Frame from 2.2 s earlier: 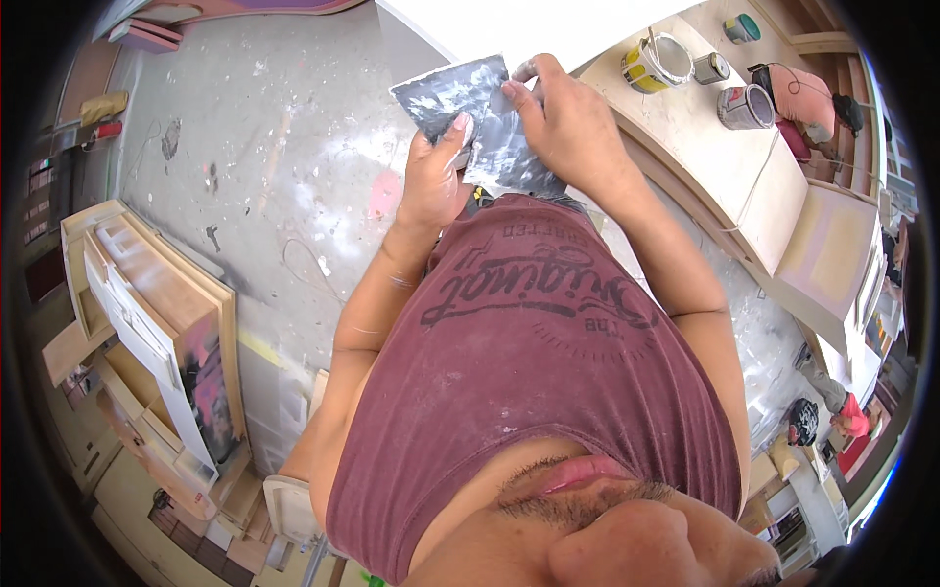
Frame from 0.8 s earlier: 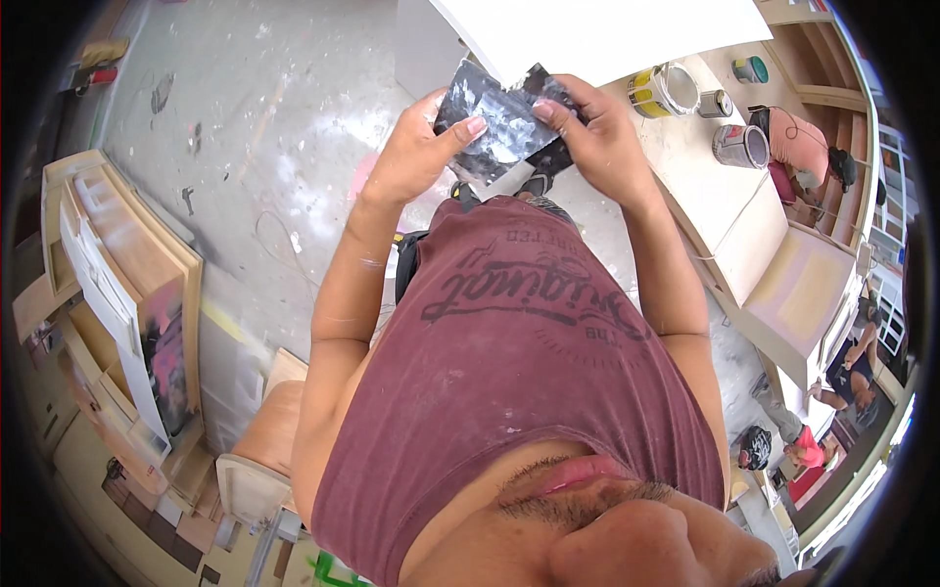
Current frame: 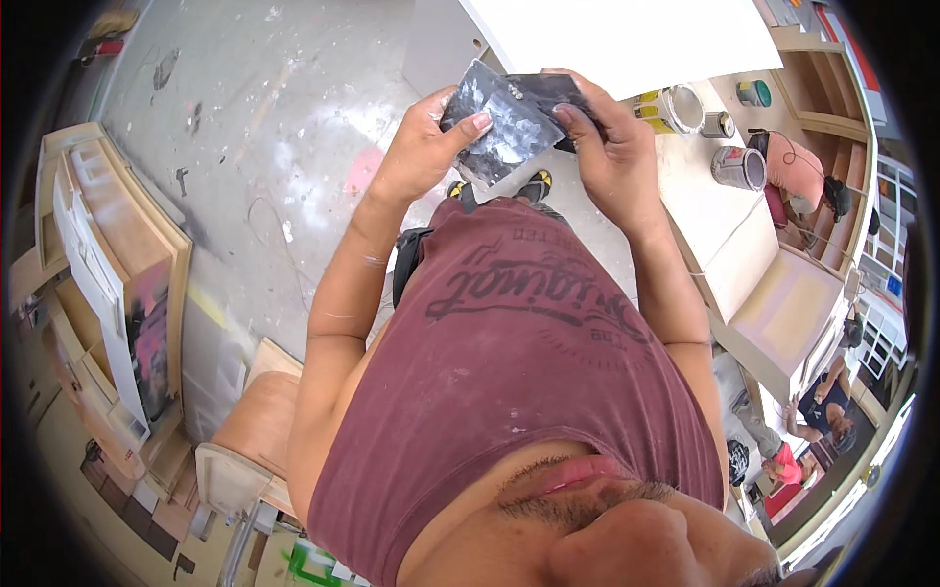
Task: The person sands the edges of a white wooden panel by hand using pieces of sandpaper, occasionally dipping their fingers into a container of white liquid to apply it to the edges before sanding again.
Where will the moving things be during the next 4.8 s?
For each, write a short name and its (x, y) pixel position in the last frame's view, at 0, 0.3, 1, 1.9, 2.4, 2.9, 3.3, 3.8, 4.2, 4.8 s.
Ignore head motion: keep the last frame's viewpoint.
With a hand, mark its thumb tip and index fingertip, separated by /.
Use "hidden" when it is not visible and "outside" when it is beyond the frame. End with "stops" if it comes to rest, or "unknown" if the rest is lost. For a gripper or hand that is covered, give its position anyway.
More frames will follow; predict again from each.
putty-smeared square metal scraper: (499, 123) (498, 127) (515, 124) (510, 110) (510, 114) (512, 109) (506, 121) (502, 119) (488, 104) (439, 95)
putty-smeared square metal scraper: (554, 106) (550, 132) (582, 103) (580, 102) (574, 107) (577, 106) (569, 115) (565, 118) (562, 107) (567, 82)
left hand: (491, 115)/(493, 106) (495, 121)/(494, 106) (506, 116)/(510, 102) (505, 102)/(507, 87) (510, 105)/(509, 91) (512, 100)/(512, 84) (503, 115)/(500, 95) (506, 115)/(504, 96) (487, 96)/(486, 79) (422, 79)/(430, 71)
right hand: (566, 109)/(552, 79) (554, 129)/(546, 101) (593, 111)/(572, 93) (571, 121)/(563, 85) (562, 124)/(552, 99) (573, 119)/(559, 77) (561, 131)/(552, 101) (558, 133)/(548, 104) (557, 118)/(549, 93) (575, 86)/(571, 74)

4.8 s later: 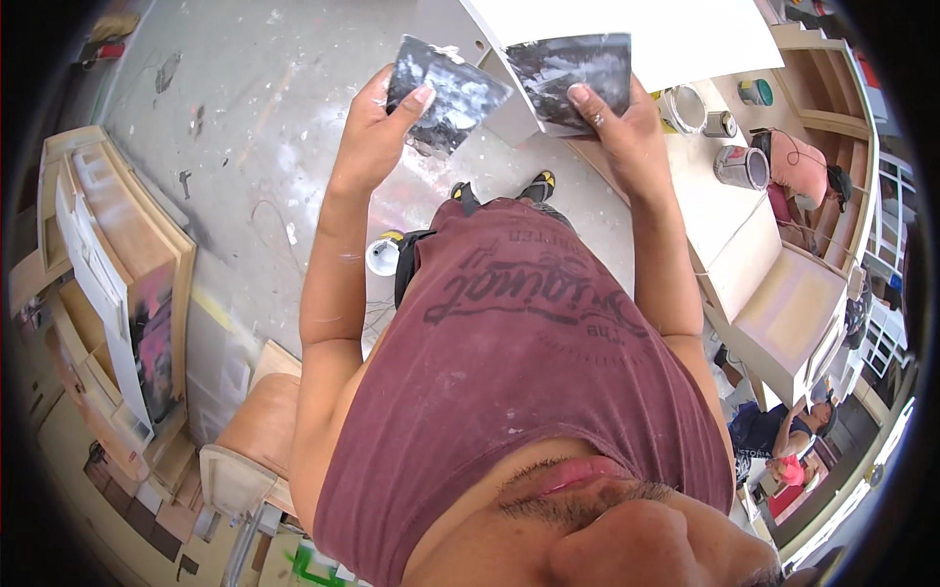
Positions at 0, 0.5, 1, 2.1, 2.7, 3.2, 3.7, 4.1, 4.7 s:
putty-smeared square metal scraper: (444, 97) (429, 197) (417, 198) (409, 206) (367, 244) (371, 240) (422, 273) (479, 220) (504, 208)
putty-smeared square metal scraper: (571, 84) (468, 67) (409, 107) (403, 95) (504, 177) (710, 125) (645, 111) (654, 107) (645, 112)
left hand: (426, 81)/(434, 73) (403, 183)/(417, 181) (380, 191)/(401, 175) (387, 214)/(357, 167) (355, 239)/(349, 236) (367, 231)/(366, 223) (412, 262)/(398, 258) (470, 222)/(446, 199) (495, 206)/(485, 195)
right hand: (579, 88)/(575, 76) (488, 58)/(481, 60) (432, 99)/(432, 96) (399, 55)/(411, 70) (520, 184)/(515, 159) (715, 125)/(717, 120) (655, 107)/(654, 109) (669, 108)/(664, 106) (653, 107)/(652, 107)

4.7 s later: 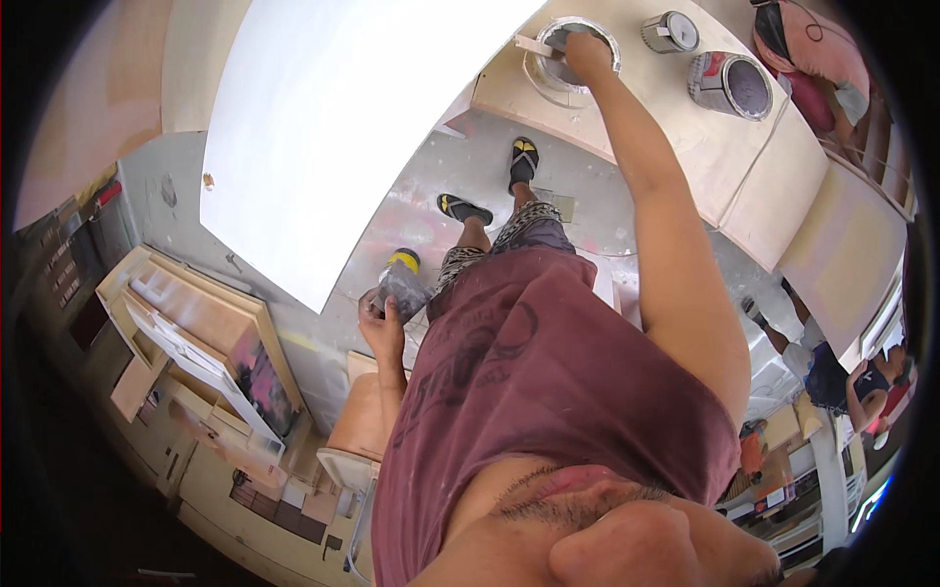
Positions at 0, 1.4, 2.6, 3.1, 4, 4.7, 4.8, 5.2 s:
putty-smeared square metal scraper: (401, 292) (579, 113) (322, 313) (325, 319) (243, 290) (262, 288) stops
putty-smeared square metal scraper: (566, 62) (655, 94) (380, 338) (361, 323) (373, 280) (364, 273) (364, 273) (361, 288)
left hand: (390, 298)/(381, 290) (525, 121)/(502, 67) (298, 318)/(298, 299) (311, 332)/(311, 303) (221, 306)/(223, 300) (236, 295)/(241, 287) stops
right hand: (572, 51)/(573, 49) (680, 148)/(669, 134) (381, 355)/(391, 314) (361, 330)/(365, 297) (375, 285)/(385, 258) (366, 279)/(376, 254) (366, 278)/(379, 252) (361, 292)/(368, 273)

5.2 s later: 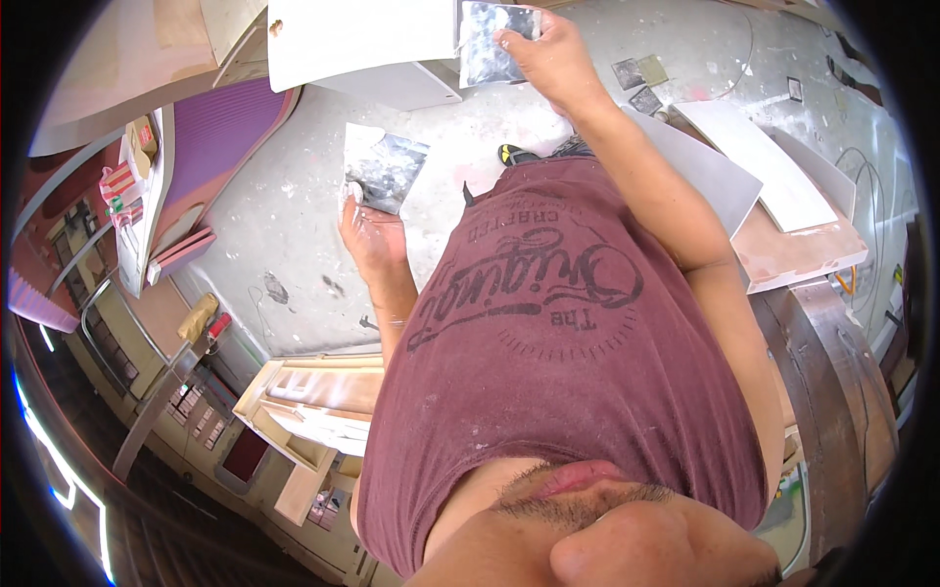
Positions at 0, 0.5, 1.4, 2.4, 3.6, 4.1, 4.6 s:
putty-smeared square metal scraper: (383, 169) (386, 170) (385, 169) (384, 125) (412, 113) (441, 105) (419, 135)
putty-smeared square metal scraper: (498, 44) (500, 32) (503, 45) (507, 43) (543, 32) (506, 76) (478, 2)
left hand: (349, 189)/(354, 174) (351, 190)/(358, 175) (351, 189)/(357, 174) (351, 146)/(354, 127) (372, 132)/(379, 117) (433, 122)/(427, 107) (385, 151)/(386, 135)
right hand: (498, 33)/(497, 28) (500, 24)/(486, 16) (518, 41)/(512, 29) (523, 50)/(519, 34) (550, 39)/(549, 21) (517, 63)/(503, 58) (487, 14)/outside

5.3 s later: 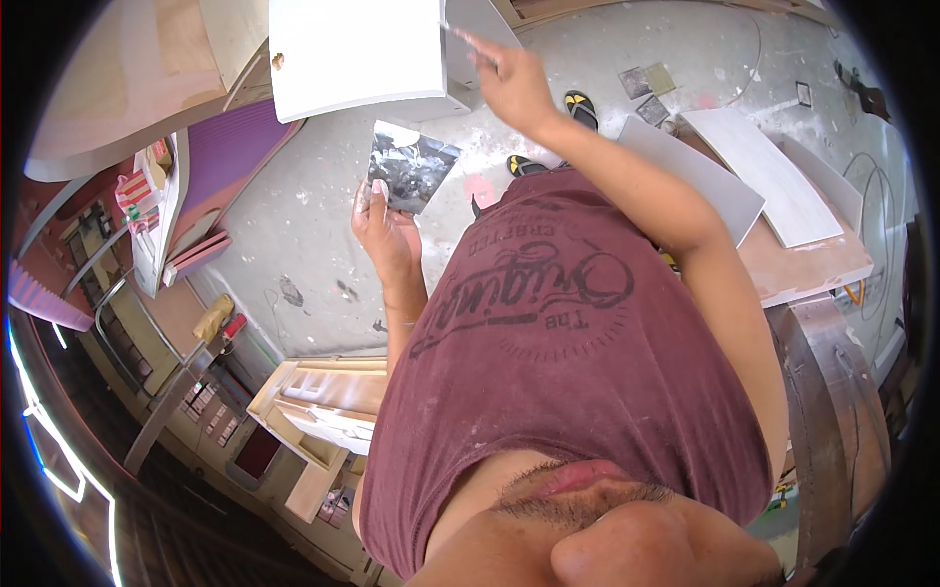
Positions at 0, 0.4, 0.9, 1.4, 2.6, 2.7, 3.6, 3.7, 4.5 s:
putty-smeared square metal scraper: (410, 166) (409, 165) (405, 168) (395, 170) (384, 180) (382, 181) (388, 177) (386, 177) (379, 176)
putty-smeared square metal scraper: (470, 40) (478, 2) (471, 43) (464, 90) (453, 28) (451, 20) outside (488, 33) (483, 113)
left hand: (375, 184)/(381, 168) (372, 185)/(378, 170) (370, 185)/(373, 173) (361, 188)/(364, 175) (351, 203)/(355, 189) (350, 203)/(355, 190) (358, 197)/(360, 192) (359, 198)/(361, 192) (347, 196)/(353, 181)
right hand: (474, 56)/(460, 32) (480, 4)/outside outside (488, 92)/(464, 67) outside (467, 33)/(447, 8) outside (505, 58)/(476, 44) (503, 122)/(486, 98)

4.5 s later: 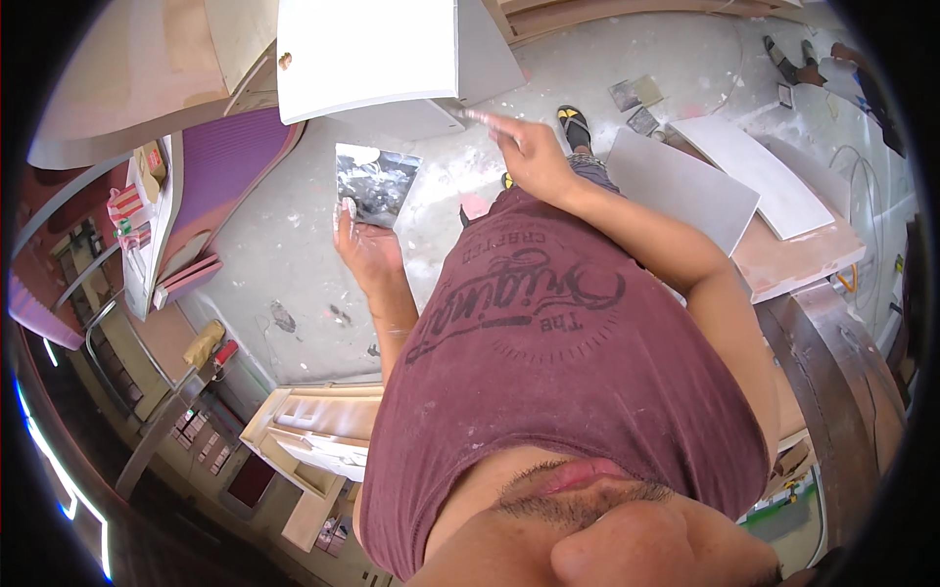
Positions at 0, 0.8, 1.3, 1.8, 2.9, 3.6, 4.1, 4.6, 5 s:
putty-smeared square metal scraper: (374, 185) (369, 195) (369, 196) (372, 188) (364, 203) (367, 202) (370, 201) (371, 213) (370, 194)
putty-smeared square metal scraper: (477, 119) (489, 98) (464, 28) hidden outside outside outside outside outside
left hand: (342, 204)/(348, 189) (339, 213)/(343, 199) (339, 215)/(345, 201) (339, 211)/(345, 196) (334, 226)/(339, 210) (336, 226)/(339, 212) (341, 227)/(341, 215) (341, 235)/(342, 220) (338, 223)/(339, 212)
right hand: (498, 128)/(480, 104) (497, 101)/(481, 75) (470, 43)/(453, 17) outside outside outside outside outside outside

